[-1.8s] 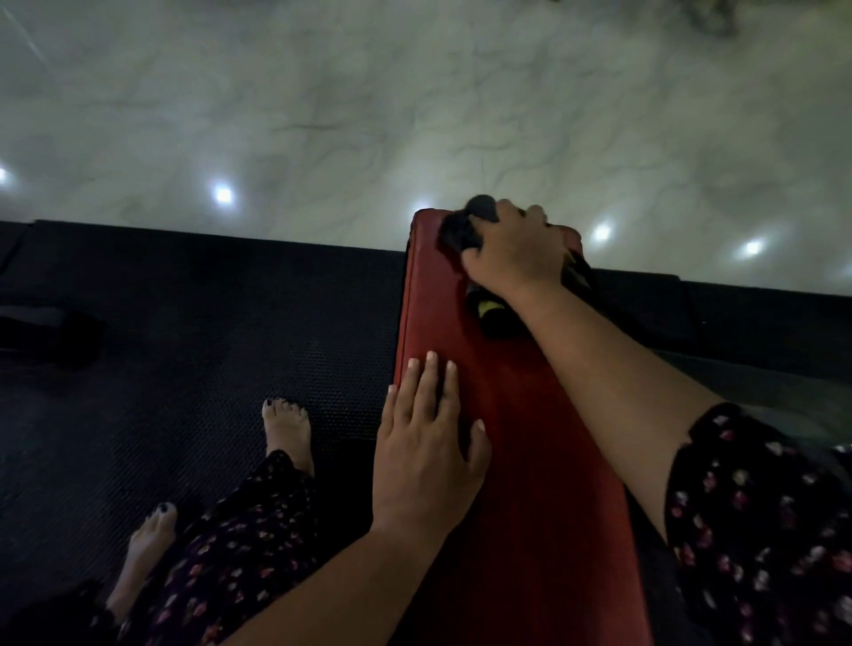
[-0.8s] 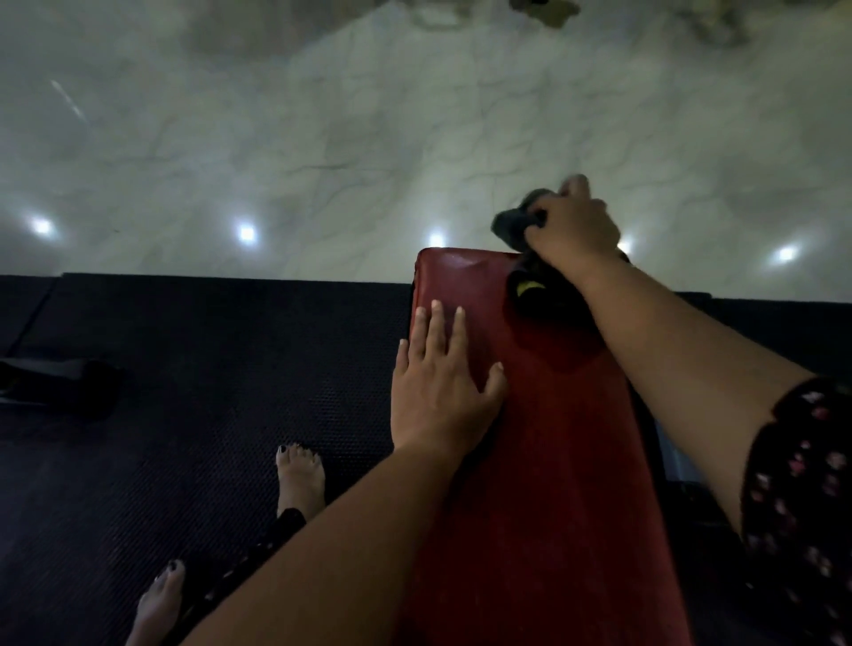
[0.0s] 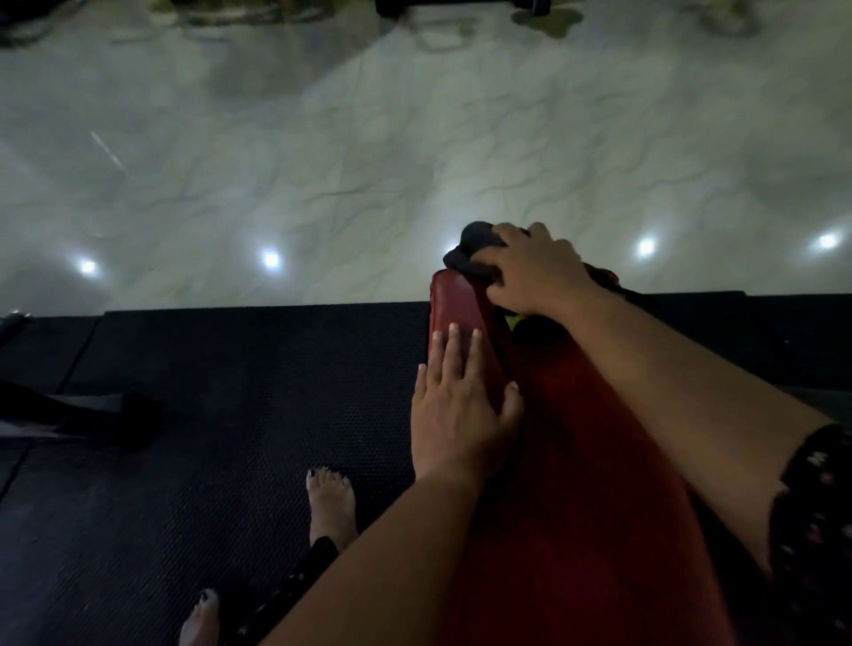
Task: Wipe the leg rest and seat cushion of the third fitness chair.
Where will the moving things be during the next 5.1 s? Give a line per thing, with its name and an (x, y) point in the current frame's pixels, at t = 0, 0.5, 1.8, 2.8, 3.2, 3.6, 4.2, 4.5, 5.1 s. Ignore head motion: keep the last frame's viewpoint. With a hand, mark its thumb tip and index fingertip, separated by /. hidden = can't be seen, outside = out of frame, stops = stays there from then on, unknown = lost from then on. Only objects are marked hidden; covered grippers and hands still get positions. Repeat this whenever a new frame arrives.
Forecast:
dark gray and yellow cleaning cloth: (513, 280) (582, 279) (663, 404) (713, 540) (731, 590) (740, 626) outside outside outside
left hand: (512, 374)/(472, 318) (510, 376)/(473, 320) (536, 395)/(511, 334) (674, 485)/(655, 394) (677, 518)/(649, 428) (674, 517)/(648, 428) (674, 523)/(644, 436) (668, 523)/(645, 433) (670, 531)/(646, 434)
right hand: (497, 284)/(481, 254) (570, 281)/(551, 254) (653, 371)/(640, 375) (700, 521)/(689, 504) (744, 593)/(708, 544) (741, 620)/(719, 584) (760, 641)/(744, 607) outside outside

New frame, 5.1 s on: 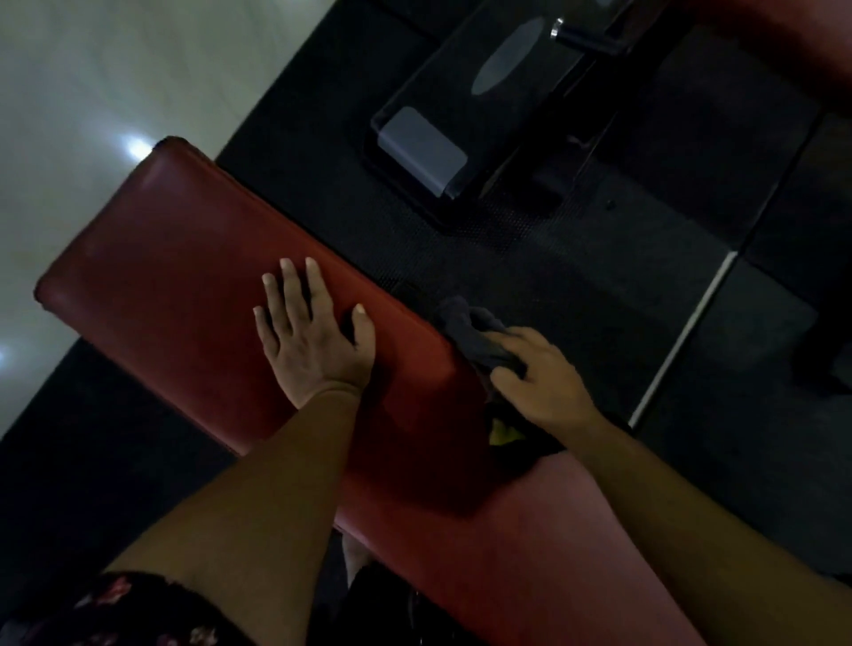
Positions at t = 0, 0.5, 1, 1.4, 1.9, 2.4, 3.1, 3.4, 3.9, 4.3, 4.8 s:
dark gray and yellow cleaning cloth: (498, 376) (524, 394) (619, 485) (658, 509) (725, 559) (741, 601) outside outside outside outside outside
left hand: (356, 309)/(301, 262) (353, 308)/(301, 263) (359, 316)/(315, 260) (527, 470)/(553, 405) (578, 525)/(603, 465) (604, 602)/(637, 557) (600, 604)/(629, 558) (598, 604)/(628, 557) (597, 606)/(622, 558) (518, 584)/(568, 561) (514, 588)/(560, 561)
right hand: (487, 364)/(477, 337) (518, 384)/(517, 364) (620, 445)/(632, 436) (650, 498)/(653, 456) (724, 559)/(734, 515) (739, 596)/(779, 570) outside outside outside outside outside

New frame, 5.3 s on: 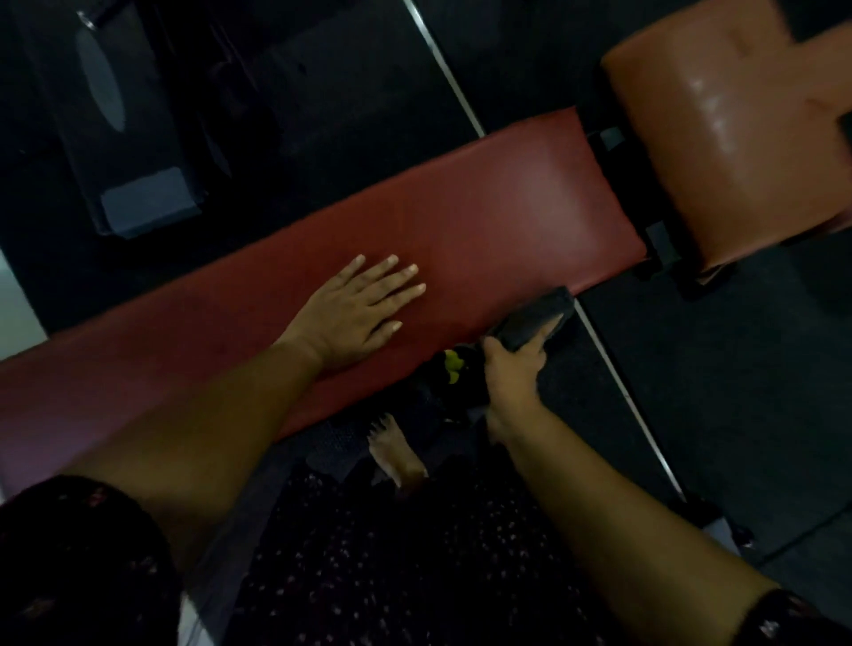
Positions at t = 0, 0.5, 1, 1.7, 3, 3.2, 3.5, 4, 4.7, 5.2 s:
dark gray and yellow cleaning cloth: (479, 354) (428, 384) (388, 390) (387, 399) (261, 454) (182, 490) (162, 494) (88, 529) (82, 545) (71, 528)
left hand: (395, 317)/(414, 278) (384, 323)/(405, 280) (380, 316)/(404, 278) (375, 315)/(400, 280) (208, 392)/(248, 363) (165, 424)/(203, 389) (130, 437)/(167, 409) (78, 449)/(109, 420) (51, 416)/(91, 383) (20, 404)/(63, 372)
right hand: (494, 339)/(557, 316) (420, 373)/(488, 336) (370, 388)/(448, 352) (399, 390)/(456, 372) (249, 446)/(317, 431) (168, 483)/(246, 457) (155, 495)/(226, 473) (67, 532)/(150, 505) outside/(22, 556) unknown

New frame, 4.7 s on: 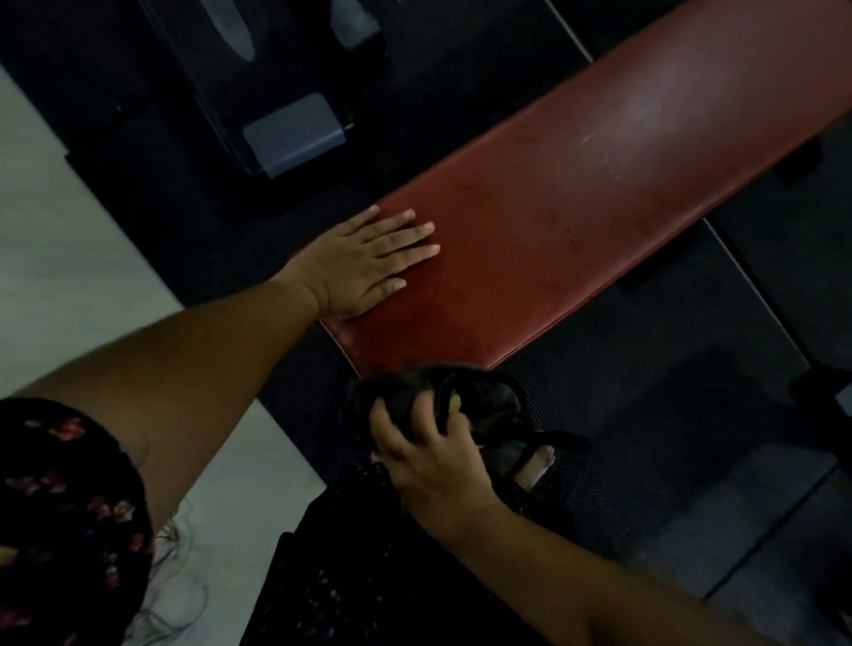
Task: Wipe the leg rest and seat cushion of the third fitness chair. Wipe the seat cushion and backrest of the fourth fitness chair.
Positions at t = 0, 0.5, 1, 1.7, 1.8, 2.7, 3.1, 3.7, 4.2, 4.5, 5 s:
dark gray and yellow cleaning cloth: (453, 406) (435, 393) (416, 379) (737, 292) outside hidden hidden hidden hidden hidden hidden
left hand: (405, 277)/(433, 241) (390, 258)/(425, 222) (393, 258)/(426, 218) (604, 102)/outside outside unknown

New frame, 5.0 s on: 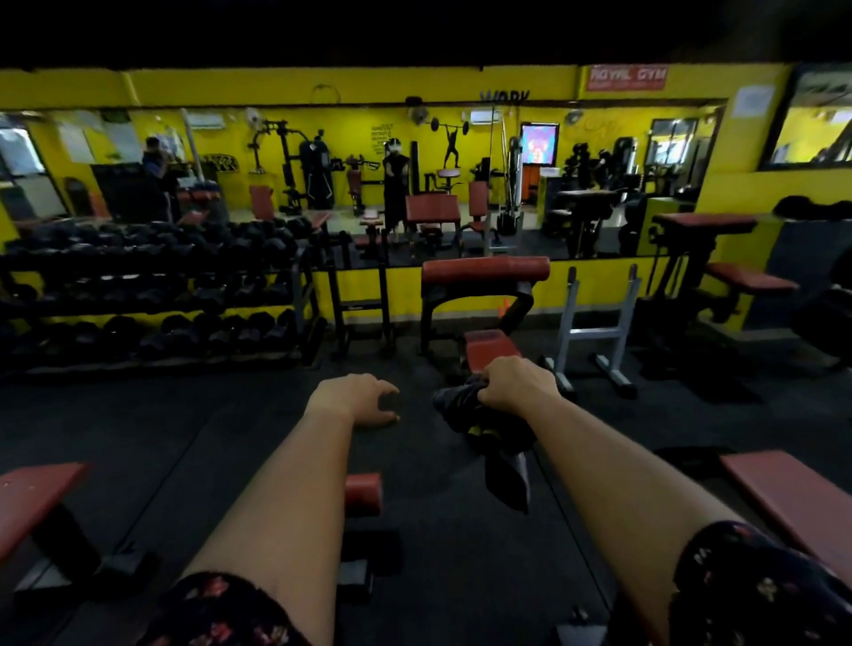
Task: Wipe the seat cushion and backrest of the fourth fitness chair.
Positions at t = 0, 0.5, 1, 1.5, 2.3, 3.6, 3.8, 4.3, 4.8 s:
dark gray and yellow cleaning cloth: (487, 426) (488, 379) (496, 315) (484, 294) (406, 260) (228, 271) (201, 278) (143, 283) (113, 311)
left hand: (398, 417)/(399, 386) (432, 373)/(434, 354) (460, 312)/(459, 302) (451, 289)/(450, 281) (377, 252)/(369, 246) (207, 283)/(190, 282) (188, 295)/(168, 295) (139, 304)/(116, 308) (117, 327)/(90, 333)
right hand: (483, 390)/(487, 387) (490, 346)/(498, 340) (496, 292)/(497, 289) (483, 274)/(486, 272) (404, 246)/(403, 244) (222, 258)/(213, 260) (193, 266)/(182, 269) (130, 270)/(119, 273) (98, 300)/(84, 305)

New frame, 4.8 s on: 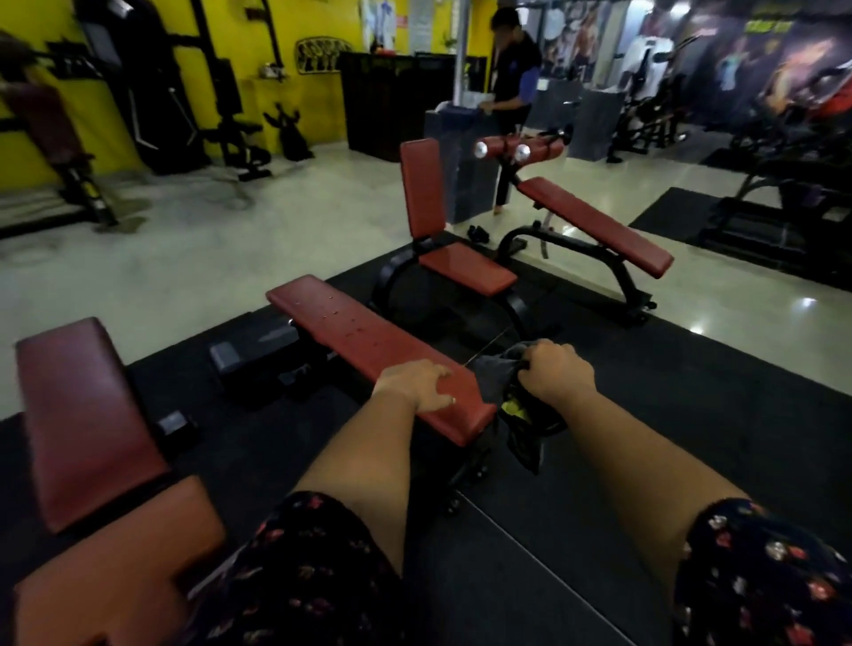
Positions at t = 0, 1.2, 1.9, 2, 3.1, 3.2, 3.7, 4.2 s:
dark gray and yellow cleaning cloth: (516, 397) (387, 297) (397, 249) (398, 249) (387, 227) (389, 232) (407, 221) (409, 231)
left hand: (451, 399)/(449, 368) (352, 302)/(350, 289) (379, 242)/(372, 241) (383, 237)/(376, 240) (389, 195)/(390, 204) (395, 197)/(398, 207) (411, 207)/(410, 211) (414, 200)/(422, 208)
right hand: (525, 364)/(520, 351) (396, 274)/(399, 272) (405, 224)/(401, 228) (408, 224)/(404, 224) (397, 216)/(397, 214) (400, 212)/(399, 210) (419, 205)/(417, 199) (417, 198)/(412, 196)

